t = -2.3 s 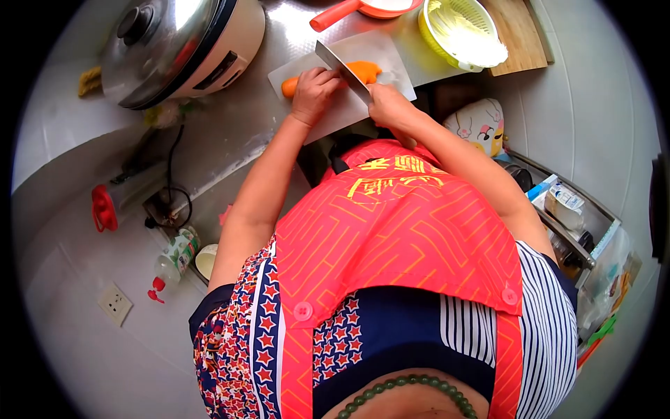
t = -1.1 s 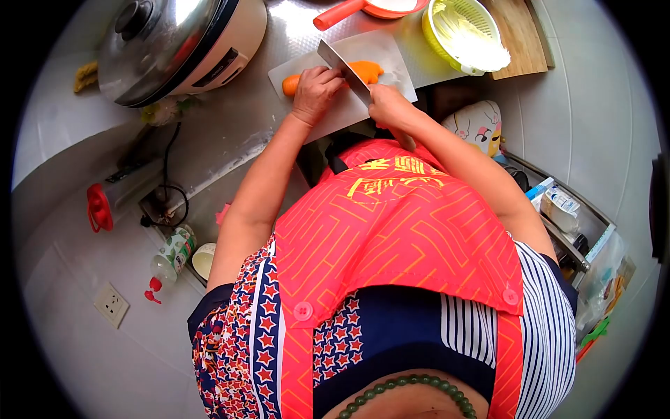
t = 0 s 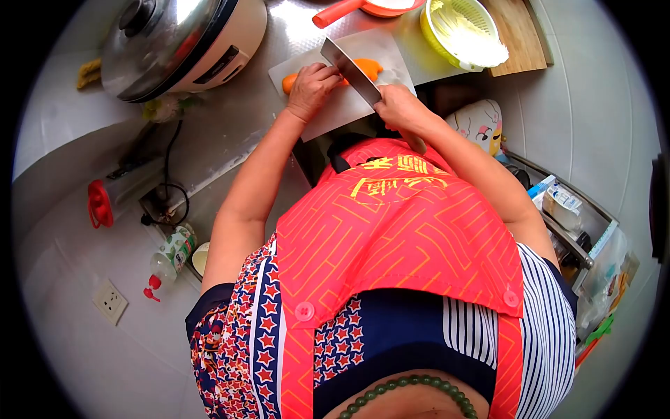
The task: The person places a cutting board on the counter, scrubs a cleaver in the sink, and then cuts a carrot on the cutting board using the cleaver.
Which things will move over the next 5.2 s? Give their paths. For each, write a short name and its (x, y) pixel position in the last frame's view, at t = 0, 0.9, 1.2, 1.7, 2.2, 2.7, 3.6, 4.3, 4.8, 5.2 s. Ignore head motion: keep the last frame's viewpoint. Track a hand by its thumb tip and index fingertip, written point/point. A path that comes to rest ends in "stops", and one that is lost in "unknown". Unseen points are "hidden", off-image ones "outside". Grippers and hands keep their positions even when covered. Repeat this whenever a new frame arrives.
left hand: (334, 84)/(339, 79) (334, 85)/(342, 80) (334, 84)/(341, 78) (334, 83)/(340, 77) (334, 84)/(340, 78) (312, 84)/(316, 62) (331, 89)/(340, 80) stops
right hand: (383, 105)/(377, 107) (366, 96)/(366, 99) (374, 102)/(373, 103) (379, 106)/(376, 109) (368, 101)/(367, 104) (367, 101)/(364, 102) (368, 97)/(368, 101) (379, 103)/(372, 103) (370, 97)/(367, 98) (381, 106)/(375, 107)

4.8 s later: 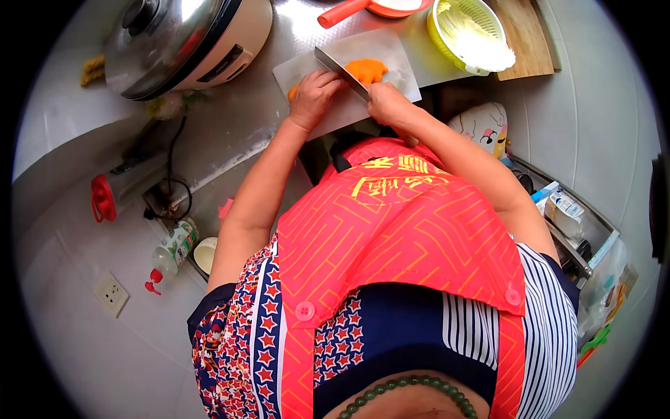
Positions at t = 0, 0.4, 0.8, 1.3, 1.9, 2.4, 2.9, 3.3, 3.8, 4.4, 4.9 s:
right hand: (372, 98)/(370, 99) (383, 108)/(377, 109) (382, 105)/(380, 110) (371, 103)/(371, 106) (382, 107)/(379, 111) (381, 108)/(377, 111) (371, 102)/(371, 106) (378, 105)/(374, 108) (380, 111)/(377, 113) (371, 104)/(372, 109) (376, 102)/(372, 105)

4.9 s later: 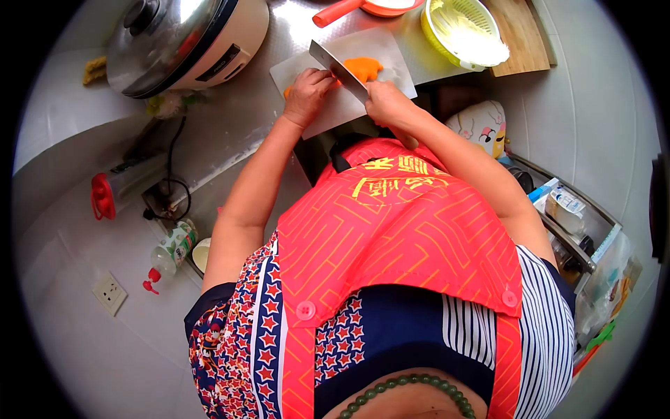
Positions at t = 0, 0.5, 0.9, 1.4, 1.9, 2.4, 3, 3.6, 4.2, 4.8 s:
right hand: (372, 99)/(368, 102) (373, 106)/(372, 109) (366, 102)/(368, 108) (365, 101)/(365, 105) (374, 107)/(371, 111) (367, 102)/(368, 109) (359, 103)/(359, 104) (370, 106)/(370, 109) (358, 104)/(360, 106) (363, 99)/(364, 103)

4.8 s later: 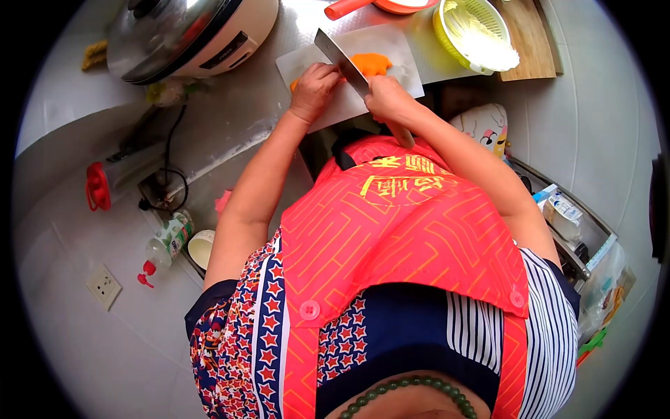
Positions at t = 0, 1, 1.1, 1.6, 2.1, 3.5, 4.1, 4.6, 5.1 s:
left hand: (337, 81)/(341, 75) (338, 81)/(339, 77) (337, 81)/(338, 77) (335, 81)/(340, 76) (338, 80)/(339, 75) (335, 82)/(337, 79) (336, 81)/(336, 76) (336, 80)/(336, 77) (310, 70)/(310, 65)

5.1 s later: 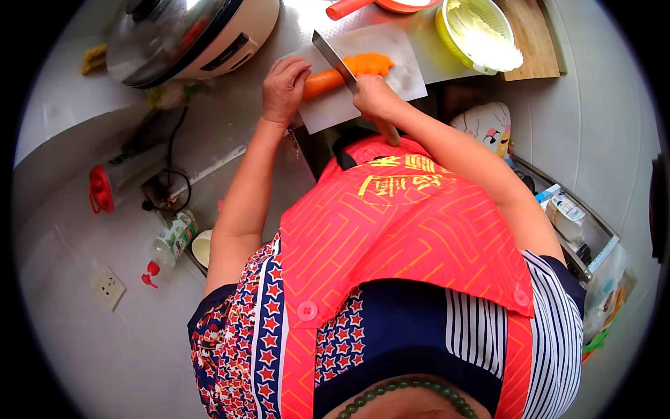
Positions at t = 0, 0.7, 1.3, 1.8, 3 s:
left hand: (311, 72)/(311, 66) (335, 83)/(337, 75) stops

